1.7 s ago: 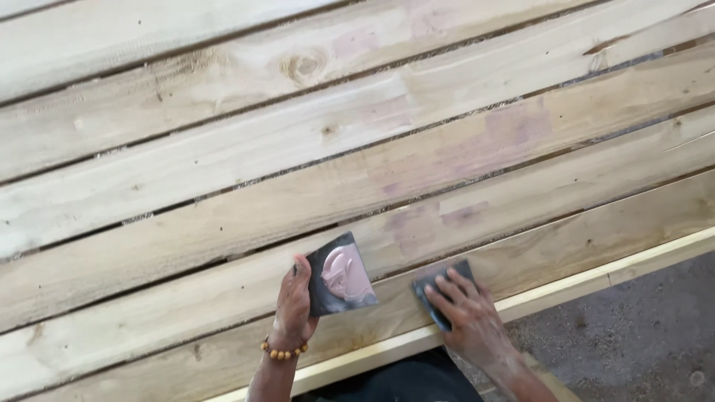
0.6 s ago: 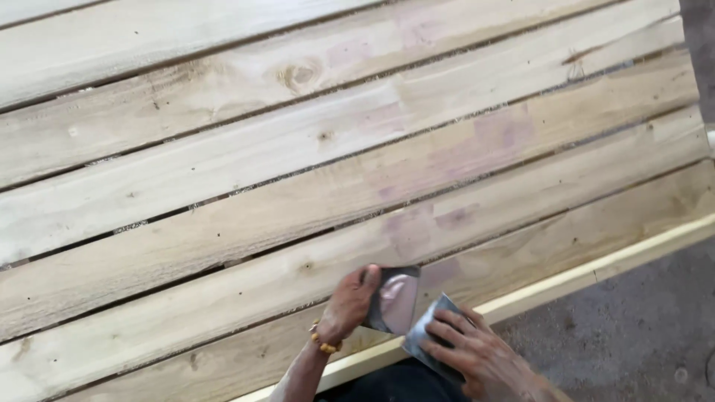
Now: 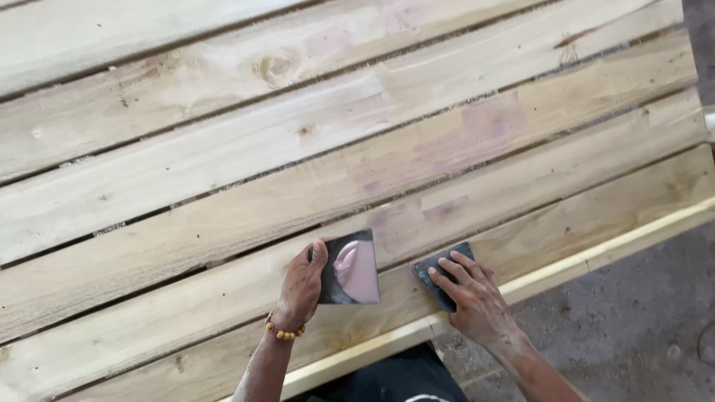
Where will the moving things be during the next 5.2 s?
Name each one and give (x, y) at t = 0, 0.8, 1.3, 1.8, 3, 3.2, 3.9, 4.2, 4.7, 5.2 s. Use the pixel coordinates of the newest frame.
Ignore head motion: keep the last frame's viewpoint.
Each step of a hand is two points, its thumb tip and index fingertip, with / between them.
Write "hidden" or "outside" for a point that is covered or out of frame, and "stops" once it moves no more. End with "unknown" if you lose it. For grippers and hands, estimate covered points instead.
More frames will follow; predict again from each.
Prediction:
metal scraper loaded with pink putty: (347, 269) (333, 274) (328, 273) (334, 280) (493, 271) (453, 219) (433, 274) (411, 310) (416, 314) (455, 268)
dark metal spreading scraper: (447, 276) (464, 265) (414, 285) (439, 316) (530, 282) (558, 262) (560, 258) (546, 258) (589, 257) (583, 236)
left hand: (319, 242)/(343, 245) (300, 251)/(319, 262) (292, 254)/(317, 257) (297, 254)/(315, 268) (473, 240)/(477, 245) (429, 202)/(439, 202) (390, 264)/(410, 257) (367, 302)/(389, 289) (369, 303)/(394, 296) (413, 252)/(433, 251)
right hand: (460, 314)/(432, 272) (467, 287)/(454, 260) (423, 320)/(400, 283) (444, 337)/(423, 302) (552, 325)/(527, 297) (565, 301)/(530, 267) (572, 280)/(531, 252) (561, 286)/(522, 267) (610, 272)/(568, 257) (592, 260)/(565, 236)

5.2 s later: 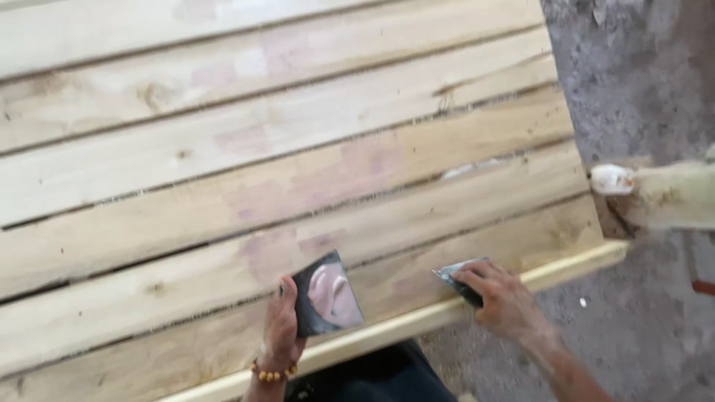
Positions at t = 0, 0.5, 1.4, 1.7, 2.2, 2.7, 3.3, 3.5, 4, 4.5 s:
metal scraper loaded with pink putty: (326, 296) (343, 255) (331, 208) (334, 197) (325, 205) (332, 203) (357, 203) (366, 185) (369, 185) (377, 187)
dark metal spreading scraper: (467, 280) (445, 224) (438, 188) (418, 164) (416, 205) (434, 181) (476, 155) (488, 161) (481, 182) (490, 171)
left hand: (281, 273)/(310, 275) (301, 236)/(331, 239) (285, 191)/(316, 197) (289, 178)/(320, 184) (281, 181)/(313, 187) (290, 182)/(318, 184) (330, 176)/(329, 174) (345, 179)/(335, 166) (352, 193)/(333, 152) (340, 163)/(363, 176)
right hand: (473, 306)/(450, 278) (451, 260)/(435, 227) (445, 202)/(425, 176) (438, 180)/(417, 156) (419, 222)/(399, 192) (437, 208)/(417, 180) (488, 183)/(466, 151) (492, 181)/(472, 151) (483, 204)/(460, 174) (493, 203)/(474, 168)

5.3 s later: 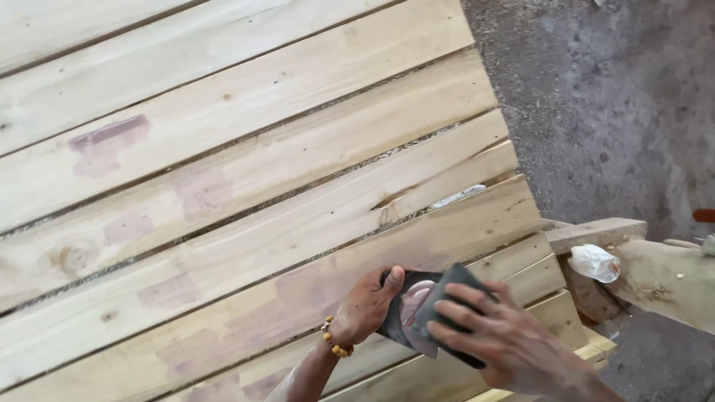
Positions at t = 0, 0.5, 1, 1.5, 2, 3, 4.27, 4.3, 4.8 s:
metal scraper loaded with pink putty: (408, 307) (343, 264) (351, 284) (355, 297) (367, 296) (362, 302) (351, 308) (350, 311) (345, 317)
dark metal spreading scraper: (454, 314) (443, 237) (448, 235) (483, 242) (485, 261) (500, 254) (449, 289) (444, 292) (493, 254)
left hand: (397, 270)/(413, 278) (305, 240)/(333, 238) (313, 258)/(338, 263) (317, 272)/(344, 272) (328, 271)/(352, 276) (328, 277)/(351, 286) (315, 288)/(337, 296) (314, 288)/(336, 296) (304, 296)/(335, 300)
right hand: (478, 346)/(441, 320) (459, 276)/(431, 242) (460, 260)/(432, 224) (500, 278)/(472, 245) (498, 282)/(467, 245) (513, 273)/(491, 244) (451, 328)/(432, 287) (447, 328)/(429, 288) (499, 281)/(487, 252)

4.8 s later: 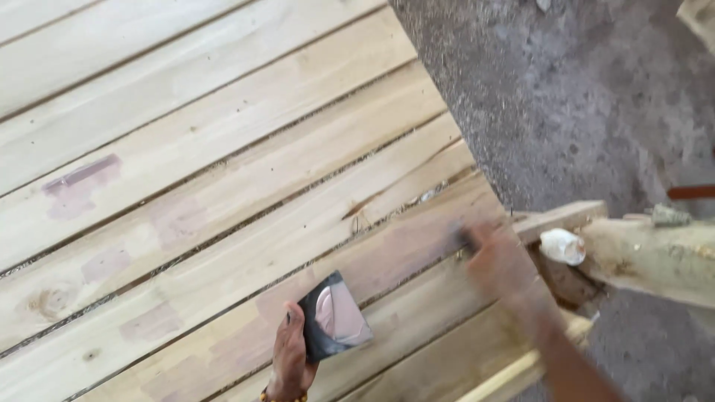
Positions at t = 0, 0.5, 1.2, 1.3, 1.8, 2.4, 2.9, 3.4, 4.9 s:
metal scraper loaded with pink putty: (333, 317) (408, 337) (396, 289) (392, 290) (390, 292) (382, 310) (384, 311) (393, 310) (385, 321)
dark metal spreading scraper: (464, 239) (456, 356) (502, 298) (498, 292) (484, 273) (483, 297) (496, 295) (528, 280) (544, 290)
left hand: (290, 301)/(322, 303) (370, 304)/(401, 301) (369, 268)/(382, 282) (365, 263)/(384, 270) (356, 266)/(379, 269) (345, 283)/(361, 296) (349, 285)/(372, 292) (357, 280)/(378, 293) (350, 299)/(366, 319)
right hand: (472, 263)/(458, 237) (449, 388)/(436, 355) (514, 331)/(478, 302) (511, 320)/(476, 288) (497, 305)/(464, 271) (496, 323)/(463, 290) (506, 322)/(481, 290) (535, 311)/(510, 276) (557, 316)/(523, 282)

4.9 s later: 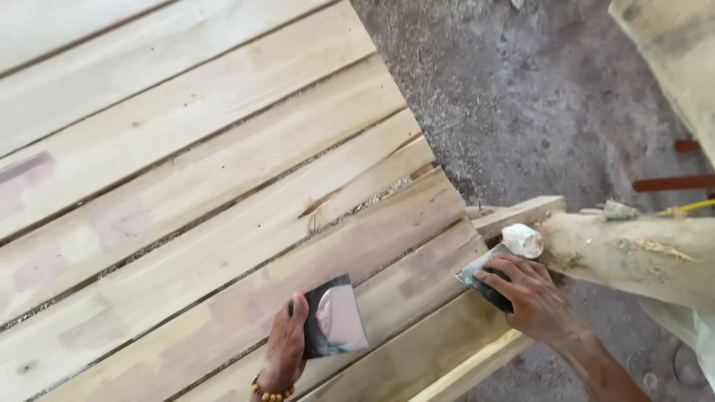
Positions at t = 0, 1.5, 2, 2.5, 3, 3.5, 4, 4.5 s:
metal scraper loaded with pink putty: (333, 318) (426, 355) (392, 359) (374, 361) (381, 353) outside outside (311, 337)
dark metal spreading scraper: (492, 276) (504, 367) (508, 331) (478, 339) (483, 344) outside outside (502, 334)
left hand: (294, 299)/(313, 317) (405, 322)/(415, 321) (361, 325)/(379, 324) (337, 331)/(360, 329) (341, 338)/(366, 340) (394, 375)/(424, 371) (377, 362)/(389, 363) (271, 305)/(308, 305)
right hand: (504, 301)/(471, 269) (506, 393)/(487, 368) (521, 356)/(492, 328) (491, 369)/(468, 340) (489, 372)/(462, 341) outside outside (513, 329)/(513, 325)

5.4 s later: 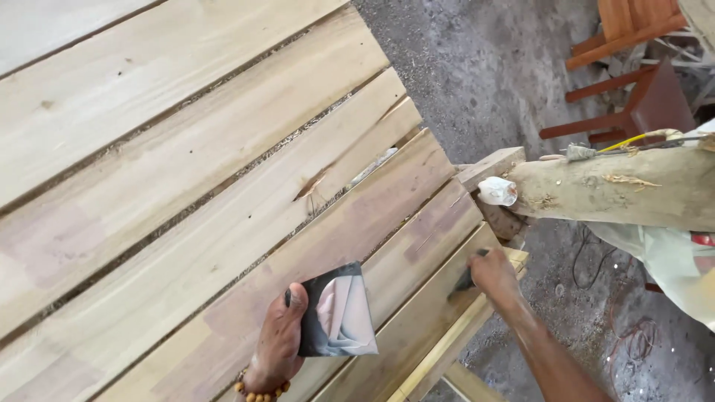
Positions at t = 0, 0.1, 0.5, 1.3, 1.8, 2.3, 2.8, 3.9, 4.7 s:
metal scraper loaded with pink putty: (337, 313) (340, 313) (348, 314) (340, 319) (338, 321) (362, 321) (418, 352) (404, 331) (362, 344)
dark metal spreading scraper: (469, 275) (472, 272) (481, 300) (487, 298) (526, 251) (463, 299) (461, 380) (513, 273) (475, 291)
left hand: (296, 288)/(326, 293) (295, 289)/(325, 294) (307, 289)/(341, 291) (297, 298)/(329, 298) (296, 298)/(329, 302) (314, 297)/(347, 305) (380, 320)/(410, 314) (375, 310)/(392, 299) (309, 348)/(349, 327)
right hand: (480, 265)/(481, 270) (487, 269)/(488, 276) (486, 287)/(494, 285) (485, 282)/(485, 280) (523, 258)/(526, 241) (471, 310)/(456, 286) outside/(454, 381) (535, 271)/(513, 279) (496, 318)/(461, 318)

